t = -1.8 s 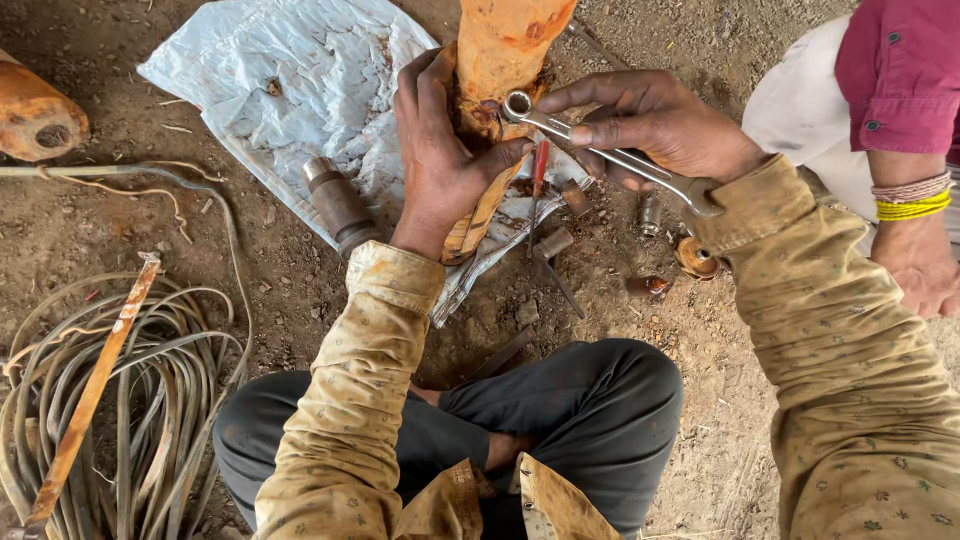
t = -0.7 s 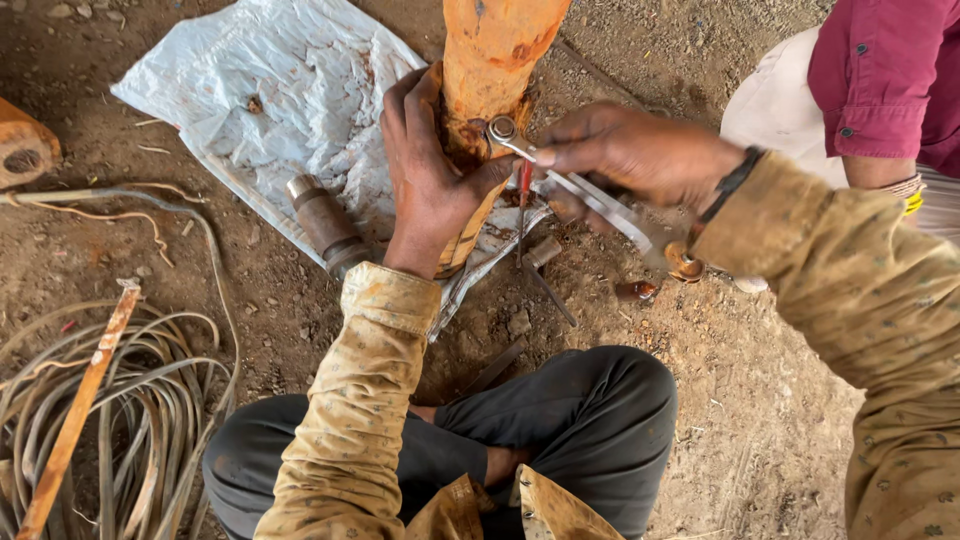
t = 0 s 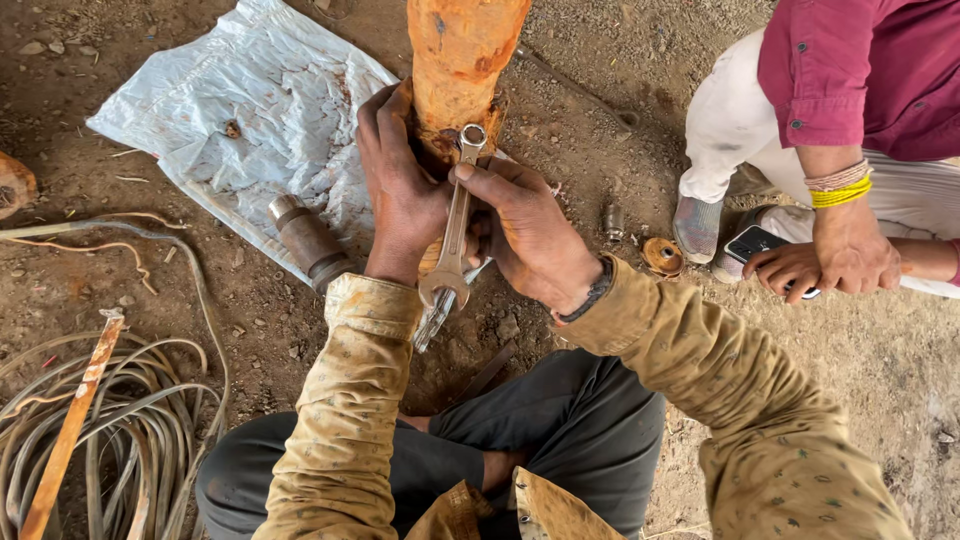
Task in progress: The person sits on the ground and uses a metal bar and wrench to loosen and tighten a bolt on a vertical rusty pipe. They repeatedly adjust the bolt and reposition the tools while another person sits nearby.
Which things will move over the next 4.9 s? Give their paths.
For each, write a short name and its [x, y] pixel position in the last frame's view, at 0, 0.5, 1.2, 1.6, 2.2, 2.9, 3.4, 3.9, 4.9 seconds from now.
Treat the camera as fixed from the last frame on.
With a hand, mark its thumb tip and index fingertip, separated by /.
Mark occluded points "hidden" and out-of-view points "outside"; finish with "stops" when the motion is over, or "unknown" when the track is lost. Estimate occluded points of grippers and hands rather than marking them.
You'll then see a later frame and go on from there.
silver combination wrench: [458, 218] [526, 184] [500, 122] [498, 128] [507, 220] [541, 185] [586, 163] [528, 154] [551, 177]
rusty orange pipe: [450, 120] [450, 120] [436, 125] [434, 127] [438, 123] [435, 140] [424, 150] [414, 160] [438, 139]
rusty hex bolt: [471, 138] [468, 138] [470, 135] [471, 137] [464, 141] [474, 140] [474, 140] [490, 135] [485, 138]
right hand: [470, 169]/[460, 184] [527, 169]/[508, 178] [491, 107]/[525, 108] [487, 119]/[527, 120] [482, 172]/[475, 199] [523, 210]/[531, 205] [561, 182]/[569, 181] [541, 160]/[544, 162] [508, 160]/[537, 206]

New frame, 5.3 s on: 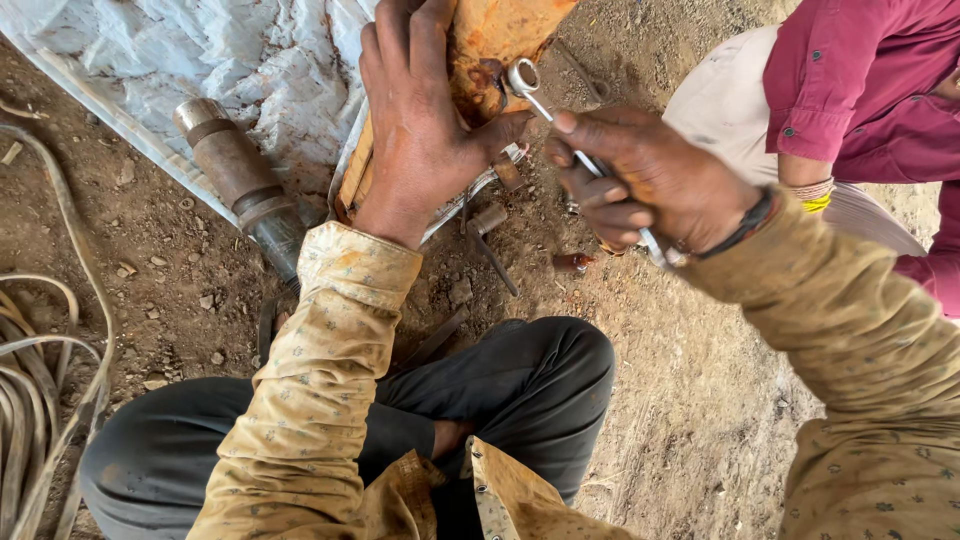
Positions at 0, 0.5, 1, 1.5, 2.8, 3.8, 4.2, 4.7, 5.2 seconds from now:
silver combination wrench: [593, 168] [517, 190] [760, 124] [625, 95] [581, 99] [586, 107] [588, 111] [423, 74] outside
rusty orange pipe: [480, 63] [496, 62] [501, 62] [514, 66] [502, 62] [495, 60] [493, 64] [502, 53] [494, 57]
rusty hex bolt: [519, 78] [522, 77] [516, 79] [516, 79] [516, 79] [507, 77] [503, 77] [545, 81] [521, 77]
left hand: [522, 119]/[448, 1] [496, 100]/outside [527, 121]/[464, 4] [534, 124]/[486, 11] [541, 121]/outside [537, 117]/outside [528, 119]/outside [549, 118]/outside [537, 124]/outside
right hand: [561, 117]/[562, 171] [540, 121]/[503, 142] [751, 114]/[728, 99] [651, 78]/[667, 65] [597, 83]/[625, 118] unknown

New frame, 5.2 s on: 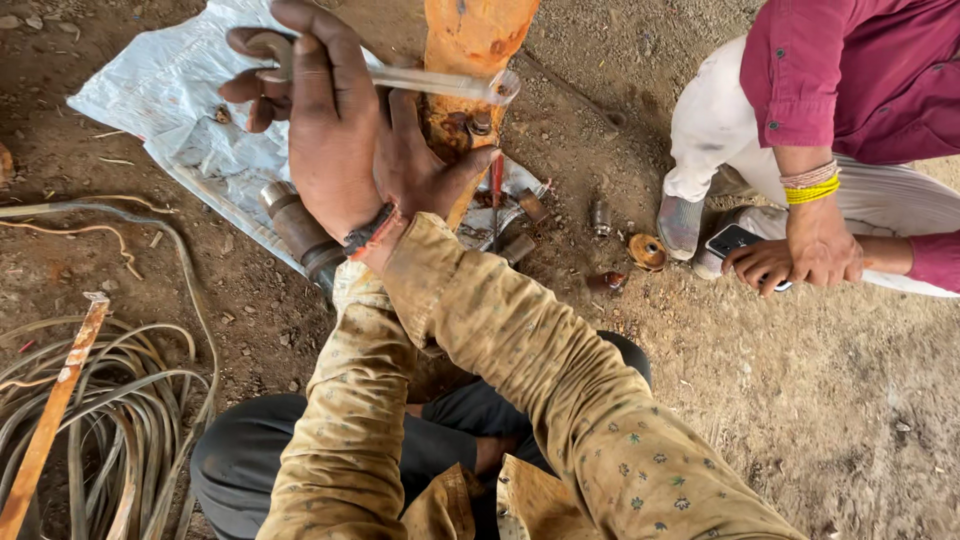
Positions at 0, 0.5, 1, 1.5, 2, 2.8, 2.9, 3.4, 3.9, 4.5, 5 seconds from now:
silver combination wrench: [384, 77] [541, 164] [575, 120] [560, 91] [422, 151] [364, 224] [470, 207] [563, 117] [505, 203] [381, 65] [560, 175]
left hand: [502, 154]/[420, 73] [493, 153]/[419, 71] [500, 155]/[430, 68] [502, 151]/[432, 68] [482, 146]/[409, 77] [497, 157]/[423, 69] [495, 157]/[419, 73] [495, 157]/[421, 72] [489, 151]/[421, 73] [505, 160]/[430, 82] [488, 155]/[422, 72]
right hand: [299, 20]/outside [557, 218]/[546, 211] [596, 122]/[590, 140] [581, 79]/[580, 84] [408, 130]/[382, 152] [415, 268]/[396, 261] [514, 236]/[499, 239] [568, 114]/[573, 128] [496, 187]/[497, 229] [342, 33]/[296, 29] [578, 184]/[561, 192]

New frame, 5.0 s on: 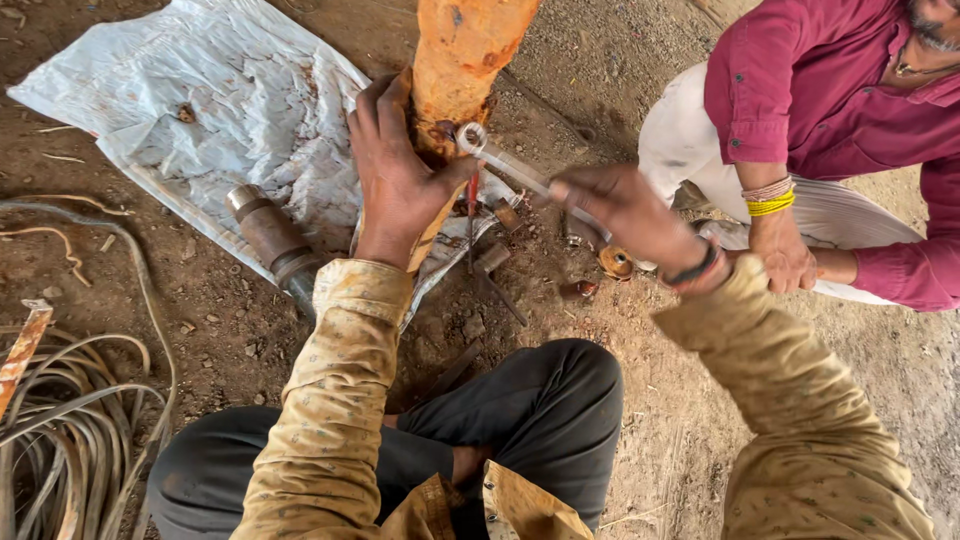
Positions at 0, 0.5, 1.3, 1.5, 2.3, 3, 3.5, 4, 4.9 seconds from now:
silver combination wrench: [540, 183] [544, 129] [373, 81] [333, 105] [547, 125] [469, 196] [377, 95] [556, 166] [551, 148]
left hand: [469, 161]/[405, 74] [485, 163]/[409, 74] [487, 173]/[412, 99] [484, 173]/[400, 81] [476, 162]/[412, 77] [476, 151]/[406, 79] [472, 162]/[396, 84] [478, 160]/[407, 79] [486, 159]/[407, 75]
right hand: [558, 191]/[540, 200] [545, 134]/[552, 154] [350, 56]/[303, 43] [289, 134]/[272, 101] [553, 123]/[554, 142] [458, 195]/[440, 223] [350, 85]/[304, 117] [573, 169]/[559, 185] [563, 155]/[577, 192]

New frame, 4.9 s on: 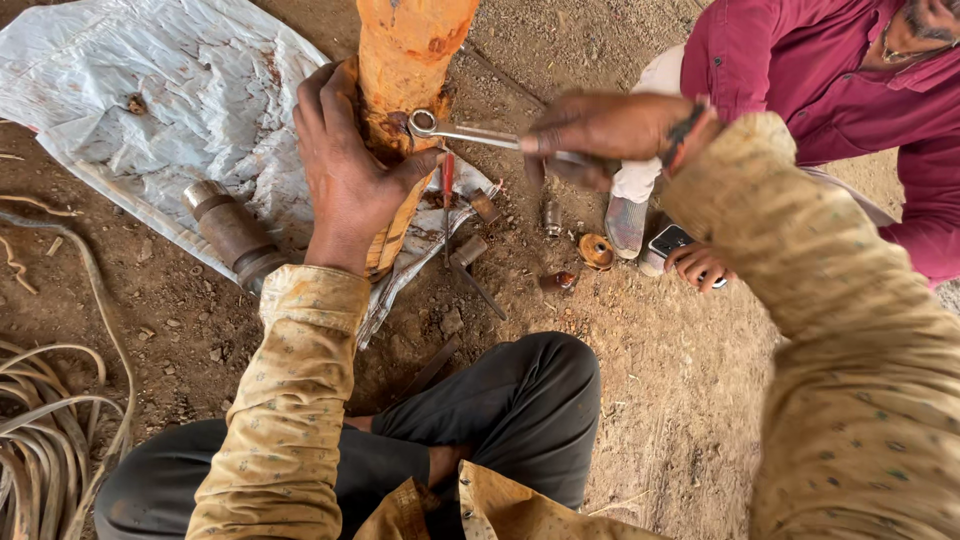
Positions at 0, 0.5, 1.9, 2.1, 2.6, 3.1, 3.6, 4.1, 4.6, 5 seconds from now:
silver combination wrench: [513, 141] [315, 127] [499, 117] [505, 117] [510, 133] [441, 208] [363, 99] [346, 77] [498, 152] [503, 114]
rusty orange pipe: [398, 108] [400, 104] [391, 118] [397, 117] [403, 115] [405, 109] [408, 88] [404, 76] [399, 105] [394, 111]
rusty hex bolt: [423, 121] [423, 123] [427, 116] [422, 122] [427, 123] [421, 123] [442, 123] [440, 88] [427, 111] [410, 119]
left hand: [443, 154]/[348, 63] [438, 150]/[360, 66] [429, 164]/[341, 75] [434, 161]/[349, 70] [442, 162]/[354, 66] [437, 146]/[341, 55] [429, 157]/[339, 80] [416, 157]/[335, 82] [426, 157]/[331, 65] [429, 155]/[339, 67]
right hand: [525, 150]/[542, 188] [190, 15]/[142, 21] [505, 105]/[503, 118] [508, 117]/[507, 138] [527, 148]/[488, 143] [398, 362]/[389, 353] [164, 51]/[196, 26] [181, 25]/outside [653, 173]/[561, 215] [609, 62]/[582, 116]

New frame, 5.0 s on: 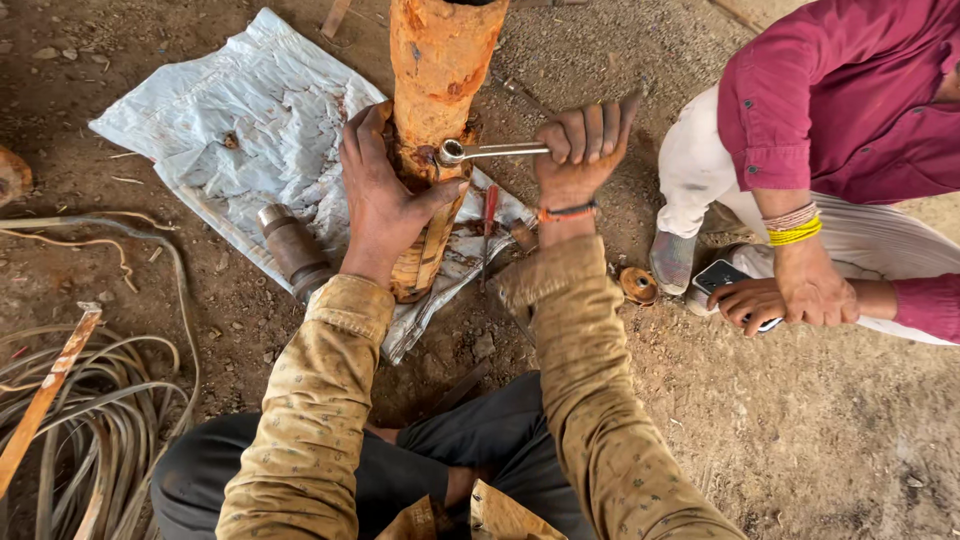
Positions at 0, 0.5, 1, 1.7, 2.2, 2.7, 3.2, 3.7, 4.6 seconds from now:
silver combination wrench: [535, 147] [514, 119] [532, 176] [365, 143] [489, 195] [542, 148] [543, 146] [522, 147] [539, 168]
left hand: [460, 184]/[381, 106] [474, 184]/[382, 107] [470, 162]/[382, 110] [465, 171]/[382, 119] [477, 164]/[386, 116] [482, 170]/[396, 118] [471, 167]/[390, 117] [452, 177]/[384, 126] [473, 136]/[388, 97]
right hand: [643, 98]/[614, 149] [601, 33]/[594, 74] [653, 146]/[615, 192] [186, 99]/[237, 106] [569, 271]/[502, 268] [658, 95]/[630, 145] [677, 69]/[639, 135] [639, 69]/[609, 130] [675, 135]/[625, 191]

